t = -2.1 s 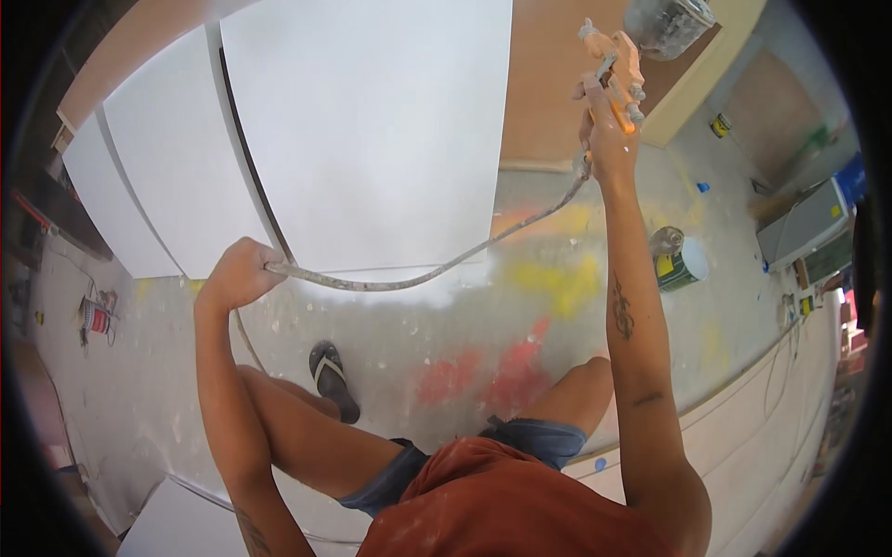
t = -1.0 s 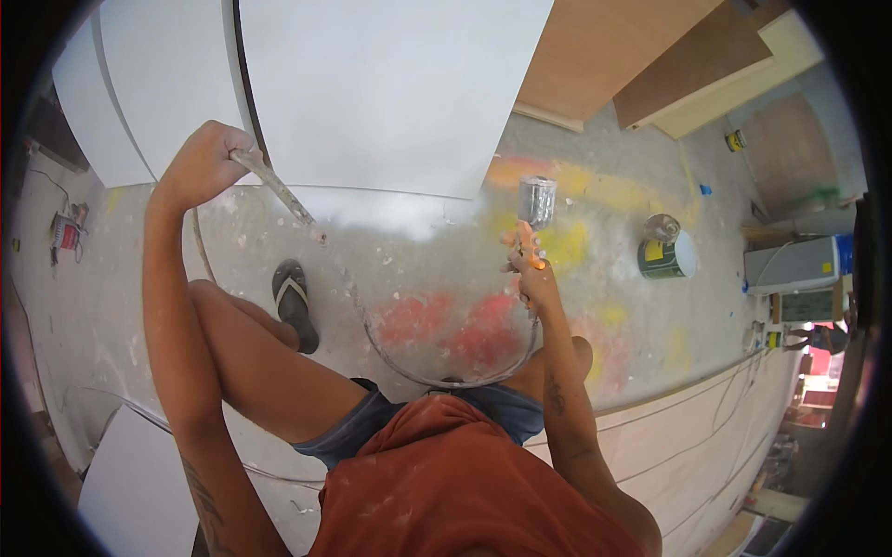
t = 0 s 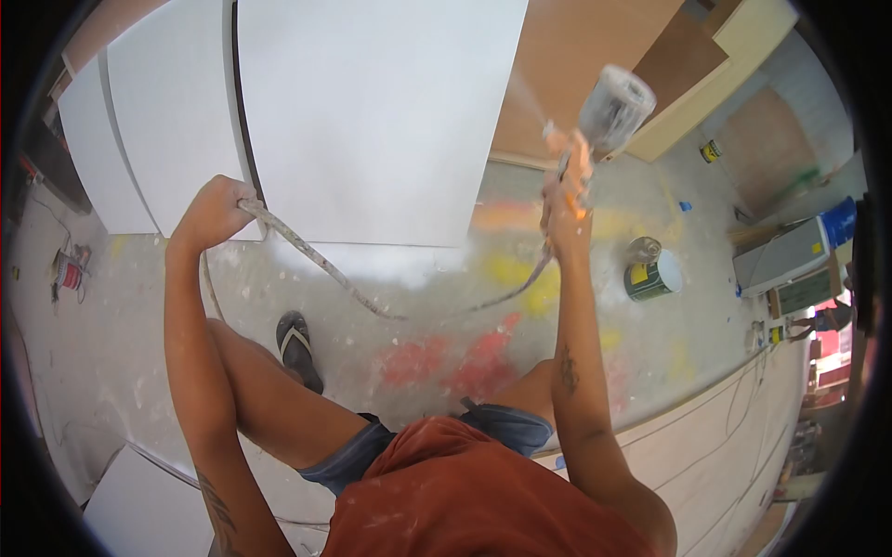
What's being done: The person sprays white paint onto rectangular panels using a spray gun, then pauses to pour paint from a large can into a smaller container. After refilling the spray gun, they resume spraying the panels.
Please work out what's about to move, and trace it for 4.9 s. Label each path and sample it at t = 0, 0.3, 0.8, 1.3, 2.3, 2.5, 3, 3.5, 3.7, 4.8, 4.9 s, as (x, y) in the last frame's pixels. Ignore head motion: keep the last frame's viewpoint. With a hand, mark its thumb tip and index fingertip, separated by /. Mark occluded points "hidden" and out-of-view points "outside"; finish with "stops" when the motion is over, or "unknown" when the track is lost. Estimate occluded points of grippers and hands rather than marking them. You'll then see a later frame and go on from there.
orange spray gun with metal cup: (578, 160) (640, 91) (542, 180) (465, 296) (310, 355) (279, 349) (191, 329) (136, 291) (164, 272) (200, 251) (210, 262)
paint-spattered air hose: (383, 313) (384, 250) (351, 332) (331, 384) (161, 348) (168, 337) (172, 310) (201, 341) (183, 334) (135, 322) (134, 308)
round metal spray cup lid: (630, 86) (728, 44) (575, 99) (463, 243) (351, 307) (327, 302) (217, 268) (135, 216) (186, 193) (230, 202) (239, 217)
left hand: (249, 212)/(244, 212) (243, 209)/(223, 214) (216, 229)/(200, 232) (211, 218)/(190, 232) (100, 193)/(98, 187) (129, 198)/(129, 195) (170, 236)/(169, 233) (184, 254)/(184, 251) (176, 258)/(177, 253) (125, 222)/(124, 223) (136, 210)/(132, 214)
right hand: (550, 184)/(546, 192) (594, 99)/(582, 110) (519, 205)/(521, 219) (455, 321)/(456, 323) (290, 363)/(286, 370) (259, 355)/(258, 360) (177, 333)/(183, 334) (129, 301)/(137, 299) (149, 291)/(159, 283) (188, 257)/(190, 264) (198, 267)/(200, 276)

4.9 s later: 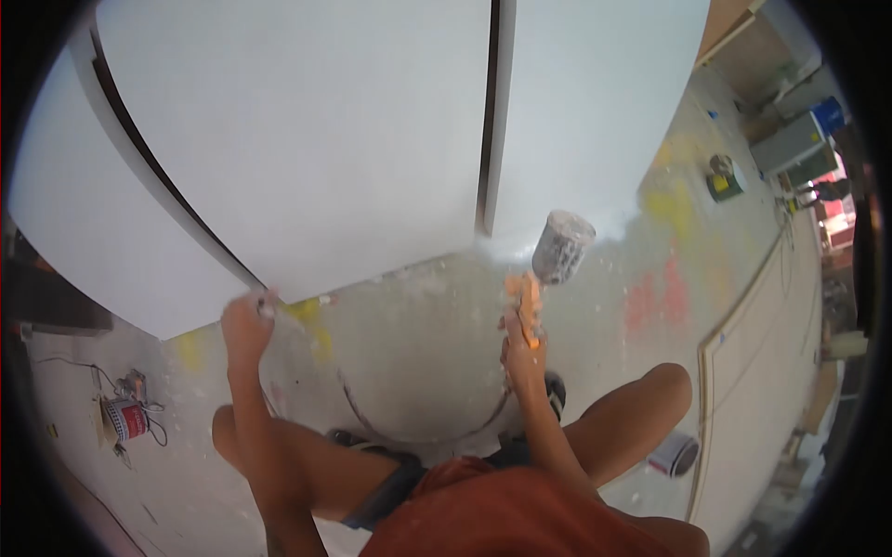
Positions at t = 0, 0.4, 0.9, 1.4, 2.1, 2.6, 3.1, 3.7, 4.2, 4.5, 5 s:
orange spray gun with metal cup: (530, 299) (477, 323) (466, 320) (488, 239) outside outside outside (480, 167) (476, 272) (472, 290) (466, 298)
paint-spattered air hose: (390, 439) (342, 421) (333, 420) (340, 394) (395, 332) (397, 348) (403, 356) (362, 412) (331, 428) (325, 431) (321, 435)
round metal spray cup lid: (571, 226) (531, 248) (524, 245) (556, 122) outside hidden outside (529, 19) (515, 190) (507, 223) (503, 228)
left hand: (271, 292)/(262, 303) (281, 262)/(262, 280) (278, 266)/(261, 283) (271, 260)/(257, 280) (266, 261)/(258, 279) (269, 259)/(262, 277) (276, 260)/(267, 276) (274, 265)/(262, 283) (268, 270)/(255, 288) (262, 273)/(250, 290) (260, 274)/(248, 292)
right hand: (511, 316)/(505, 326) (456, 334)/(461, 338) (447, 330)/(450, 328) (461, 257)/(471, 266) outside outside outside (450, 197)/(464, 218) (457, 287)/(465, 294) (453, 301)/(461, 304) (451, 311)/(457, 311)

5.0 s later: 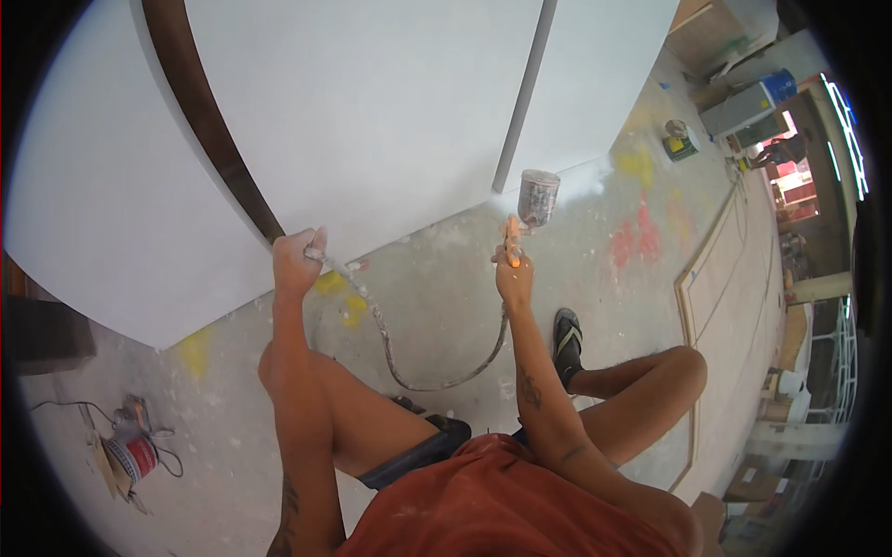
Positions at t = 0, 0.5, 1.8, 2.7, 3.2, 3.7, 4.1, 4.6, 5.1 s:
orange spray gun with metal cup: (513, 237) (560, 145) (596, 74) (531, 243) (611, 177) (721, 99) (605, 215) (715, 99) (626, 203)
paint-spattered air hose: (414, 389) (428, 337) (454, 325) (432, 394) (462, 363) (516, 287) (556, 363) (630, 288) (671, 349)
round metal spray cup lid: (541, 175) (612, 59) outside (556, 184) (655, 96) (785, 56) (609, 150) (759, 45) (619, 144)
left hand: (324, 229)/(307, 253) (315, 230)/(299, 253) (318, 228)/(305, 249) (329, 235)/(315, 253) (355, 234)/(340, 250) (384, 219)/(366, 239) (459, 228)/(442, 247) (549, 282)/(546, 286) (610, 292)/(610, 302)
right hand: (503, 249)/(504, 251) (541, 157)/(545, 172) (570, 91)/(577, 112) (519, 255)/(519, 261) (590, 188)/(587, 202) (693, 102)/(683, 118) (599, 231)/(600, 245) (697, 109)/(692, 124) (627, 221)/(627, 229)

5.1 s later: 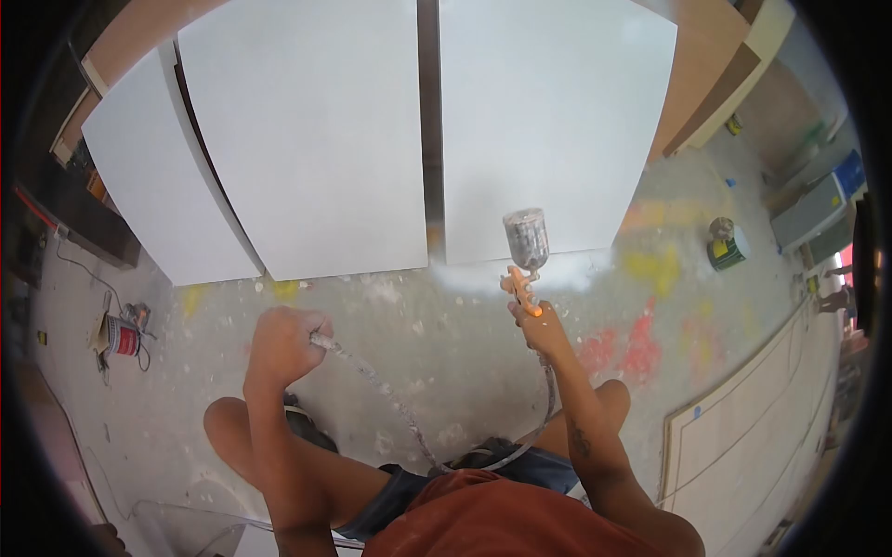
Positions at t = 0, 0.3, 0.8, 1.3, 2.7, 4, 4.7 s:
orange spray gun with metal cup: (523, 287) (543, 217) (649, 95) (570, 261) (692, 113) (610, 322) (725, 361)
paint-spattered air hose: (429, 457) (442, 428) (455, 357) (440, 441) (455, 355) (417, 425) (508, 439)
round metal spray cup lid: (523, 214) (554, 128) (571, 154) (586, 178) hidden (644, 277) (770, 335)
left hand: (320, 330)/(315, 337) (331, 336)/(328, 339) (340, 343)/(324, 357) (353, 320)/(340, 331) (379, 350)/(372, 347) (466, 343)/(457, 332) (545, 326)/(546, 326)
right hand: (513, 307)/(520, 319) (529, 239)/(534, 249) (616, 100)/(607, 123) (560, 275)/(562, 291) (674, 126)/(658, 131) (599, 335)/(593, 336) (713, 366)/(719, 360)

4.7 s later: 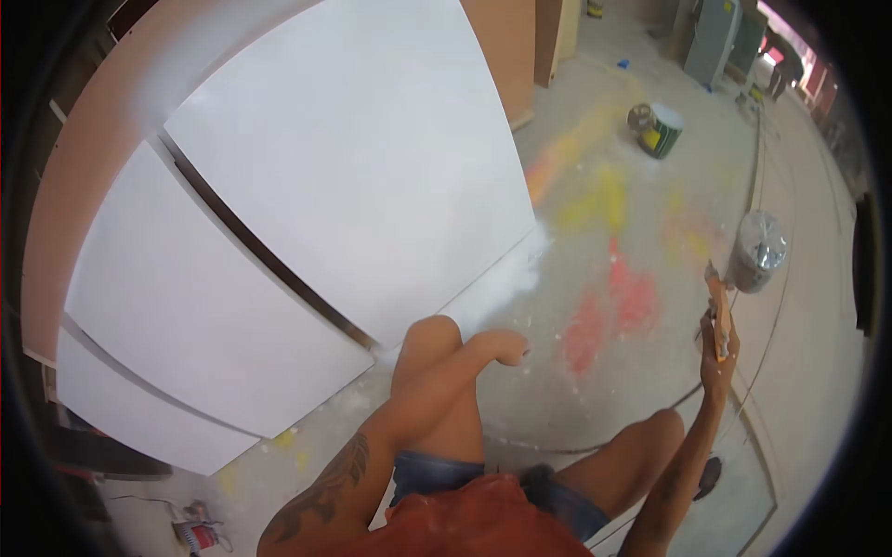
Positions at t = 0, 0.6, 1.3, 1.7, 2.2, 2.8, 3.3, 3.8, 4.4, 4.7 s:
orange spray gun with metal cup: (721, 304) (685, 252) (650, 269) (661, 273) (664, 293) (669, 283) (713, 238) (737, 209) (752, 147) (727, 146)
paint-spattered air hose: (557, 450) (587, 413) (645, 357) stops
round metal spray cup lid: (762, 240) (680, 182) (644, 230) (680, 237) (685, 278) (691, 270) (736, 214) (759, 180) (757, 97) (717, 94)
left hand: (510, 362)/(513, 358) (528, 344)/(529, 345) (525, 306)/(519, 298) (631, 207)/(625, 207) (651, 135)/(647, 144) (647, 125)/(643, 129) (663, 120)/(655, 121) (646, 262)/(645, 256) (538, 385)/(534, 375) (527, 360)/(531, 342)
right hand: (709, 319)/(713, 304) (682, 268)/(680, 259) (653, 285)/(647, 280) (659, 286)/(654, 279) (654, 299)/(648, 293) (666, 288)/(661, 281) (712, 245)/(708, 237) (736, 217)/(733, 214) (753, 172)/(747, 165) (732, 168)/(727, 164)

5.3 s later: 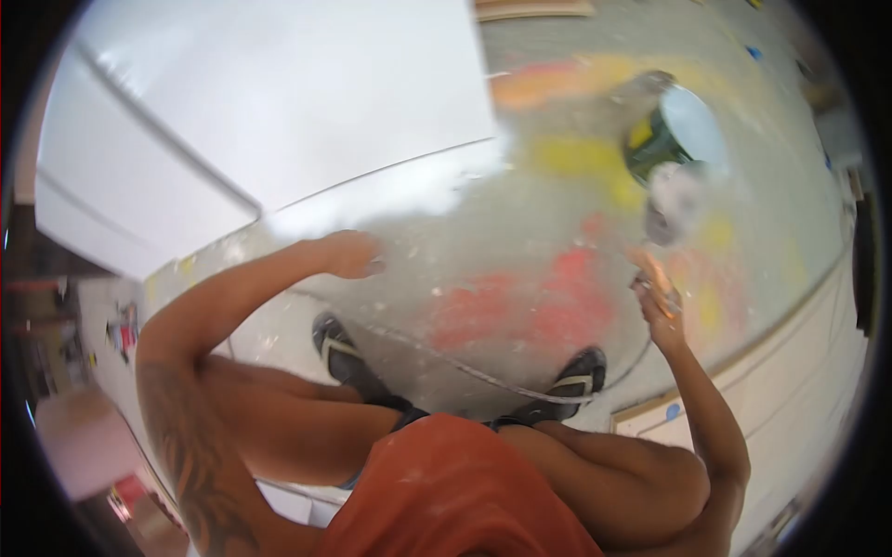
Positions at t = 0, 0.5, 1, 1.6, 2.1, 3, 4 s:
orange spray gun with metal cup: (658, 274) (597, 283) (599, 263) (615, 287) (636, 298) (656, 318) (648, 306)
large green paint can: (672, 136) (672, 136) (672, 136) (672, 136) (672, 136) (718, 153) (752, 181)
round metal spray cup lid: (677, 188) (638, 220) (610, 185) (532, 185) (573, 264) stops
left hand: (380, 272)/(378, 258) (624, 254)/(634, 189) (621, 210)/(599, 163) (509, 142)/(530, 167) (589, 203)/(565, 193) (692, 123)/(702, 104) (712, 133)/(732, 108)
right hand: (639, 287)/(638, 267) (605, 307)/(601, 284) (594, 283)/(589, 267) (614, 307)/(618, 285) (631, 316)/(636, 298) (645, 333)/(645, 326) (639, 330)/(640, 310)

